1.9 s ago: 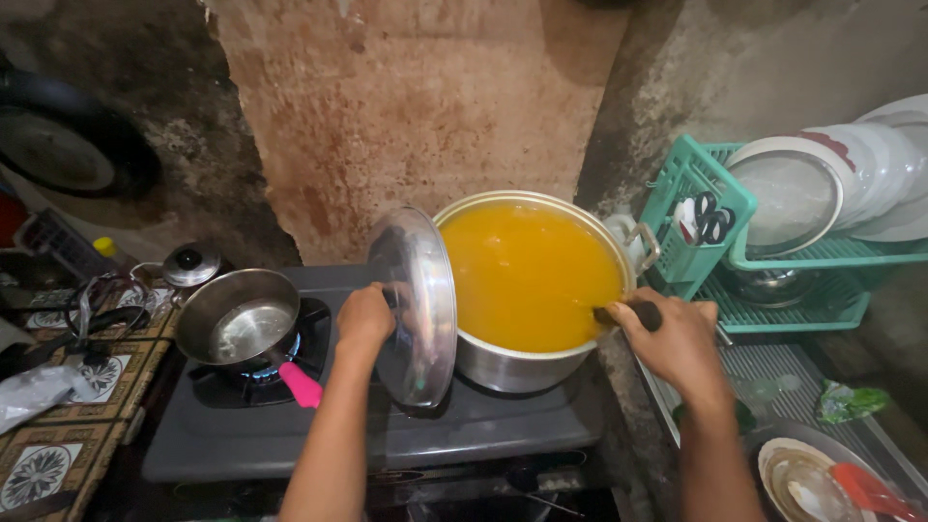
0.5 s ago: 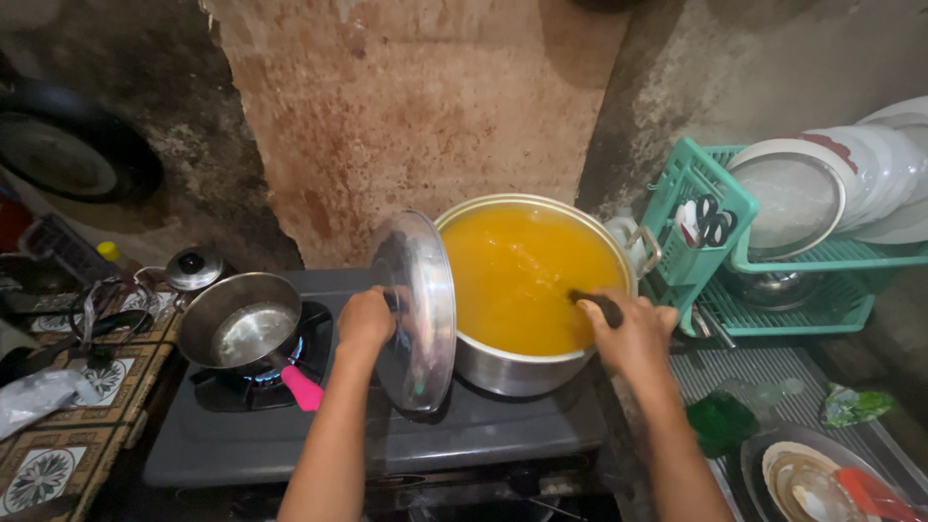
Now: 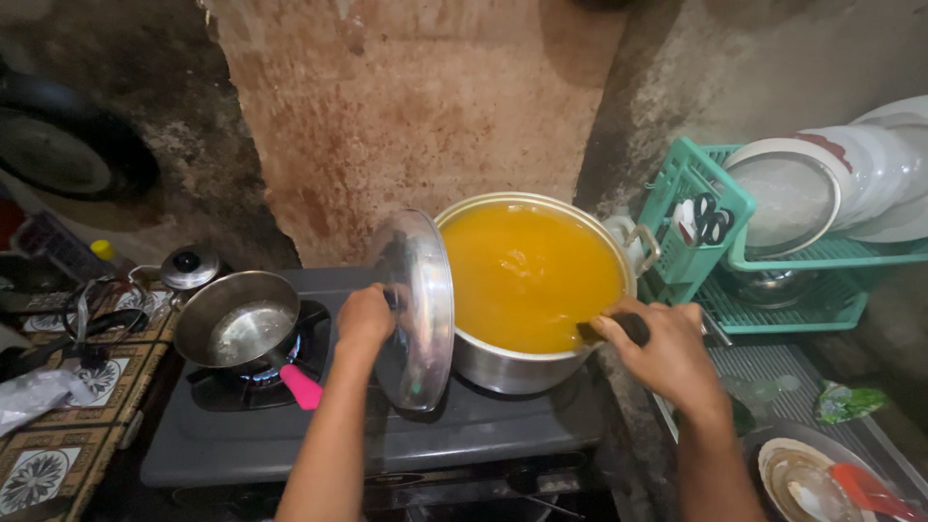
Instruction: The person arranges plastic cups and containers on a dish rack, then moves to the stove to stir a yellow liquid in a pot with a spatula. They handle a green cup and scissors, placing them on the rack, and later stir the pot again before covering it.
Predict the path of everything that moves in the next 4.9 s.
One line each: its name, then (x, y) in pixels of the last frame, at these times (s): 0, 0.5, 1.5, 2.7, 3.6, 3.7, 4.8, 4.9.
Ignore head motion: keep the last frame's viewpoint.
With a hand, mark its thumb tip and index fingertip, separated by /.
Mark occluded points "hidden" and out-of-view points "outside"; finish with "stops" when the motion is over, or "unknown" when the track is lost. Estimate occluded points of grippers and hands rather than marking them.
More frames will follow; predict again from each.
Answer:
metal pot lid with black knob: (412, 309) (413, 309) (412, 310) (411, 308) (409, 308) (404, 308) (442, 262) (458, 256)
black spatula: (609, 329) (514, 323) (634, 305) (653, 313) (651, 319) (653, 319) (758, 318) (773, 305)
left hand: (394, 312)/(385, 292) (389, 311)/(382, 293) (393, 315)/(380, 291) (395, 315)/(382, 292) (393, 314)/(381, 286) (388, 315)/(380, 284) (423, 242)/(427, 224) (452, 234)/(459, 222)
right hand: (596, 324)/(606, 316) (512, 331)/(514, 316) (660, 327)/(661, 308) (683, 370)/(690, 346) (678, 373)/(686, 348) (678, 373)/(685, 348) (821, 393)/(792, 367) (851, 404)/(810, 370)

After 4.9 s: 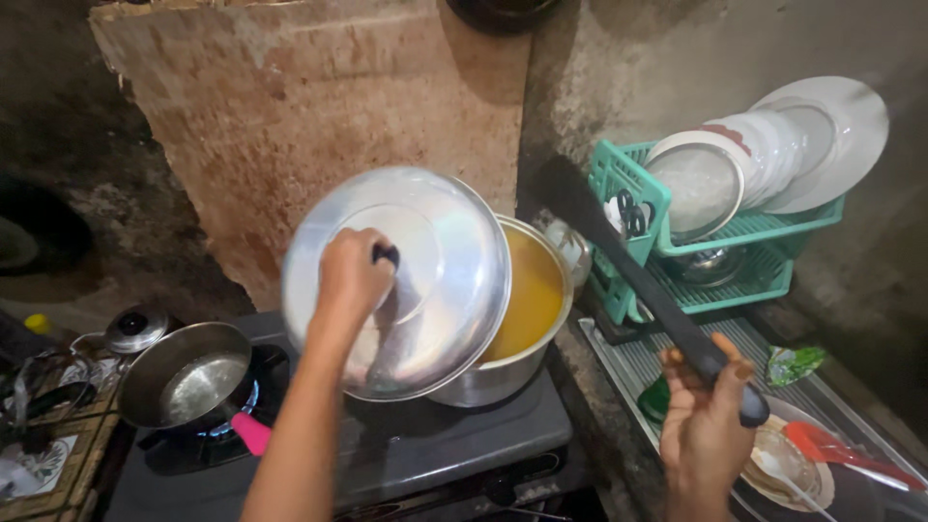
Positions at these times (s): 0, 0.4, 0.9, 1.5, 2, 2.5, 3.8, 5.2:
metal pot lid with black knob: (397, 281) (439, 279) (466, 279) (468, 284) stops
black spatula: (645, 287) (618, 273) (585, 260) (561, 269) (521, 276) (409, 260) stops
left hand: (382, 261)/(388, 249) (451, 246)/(457, 237) (475, 243)/(476, 237) (474, 246)/(478, 241) (487, 291)/(477, 254) (430, 389)/(418, 356) outside outside
right hand: (749, 365)/(716, 340) (745, 368)/(689, 333) (700, 345)/(653, 317) (673, 341)/(628, 317) (613, 331)/(583, 314) (585, 367)/(554, 353) outside outside

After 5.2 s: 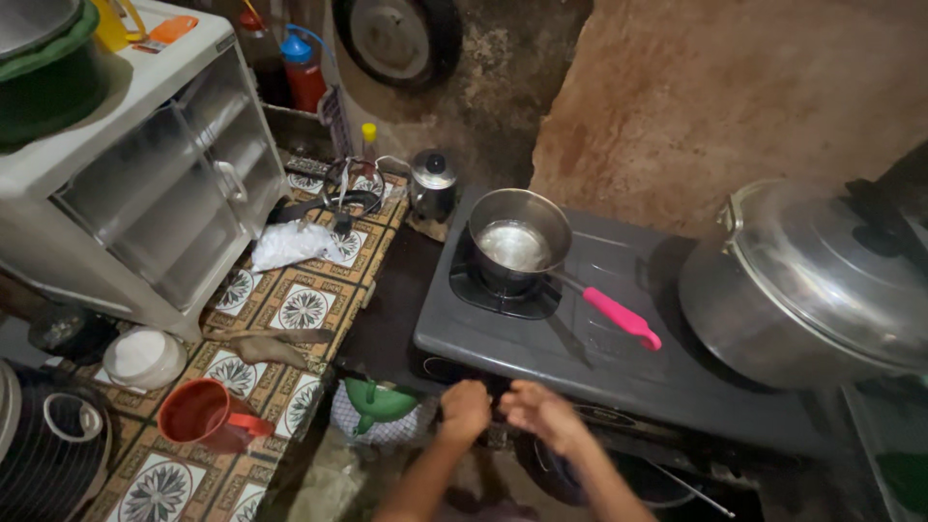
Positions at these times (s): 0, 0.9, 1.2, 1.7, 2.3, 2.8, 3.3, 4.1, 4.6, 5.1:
small saucepan with pink handle: (519, 236) (527, 234) (520, 232) (406, 264) (274, 319) (244, 331) (223, 339) (210, 340) (204, 337) (203, 335)
left hand: (487, 400)/(479, 402) (602, 304)/(604, 317) (610, 320)/(604, 321) (530, 342)/(526, 342) (409, 384)/(410, 382) (375, 398)/(372, 387) (354, 411)/(355, 396) (336, 426)/(336, 418) (330, 431)/(334, 426) (328, 436)/(331, 427)
right hand: (524, 390)/(516, 386) (594, 306)/(571, 315) (582, 313)/(568, 317) (499, 334)/(488, 344) (382, 375)/(373, 390) (349, 391)/(345, 404) (323, 407)/(337, 422) (314, 416)/(319, 424) (307, 421)/(316, 430) (306, 422)/(313, 429)

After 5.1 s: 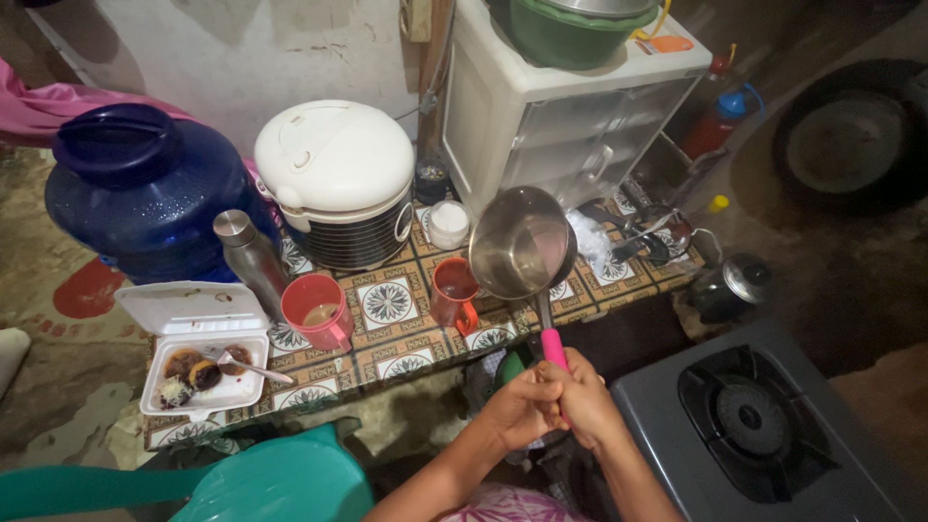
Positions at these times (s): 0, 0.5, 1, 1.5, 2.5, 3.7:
small saucepan with pink handle: (522, 246) (521, 242) (522, 238) (519, 240) (797, 353) (877, 436)
left hand: (554, 385)/(558, 381) (554, 384)/(562, 379) (553, 382)/(558, 375) (561, 383)/(563, 374) (793, 521)/outside outside
right hand: (545, 361)/(543, 370) (547, 360)/(542, 364) (548, 358)/(541, 359) (549, 355)/(547, 361) (766, 481)/(745, 464) outside

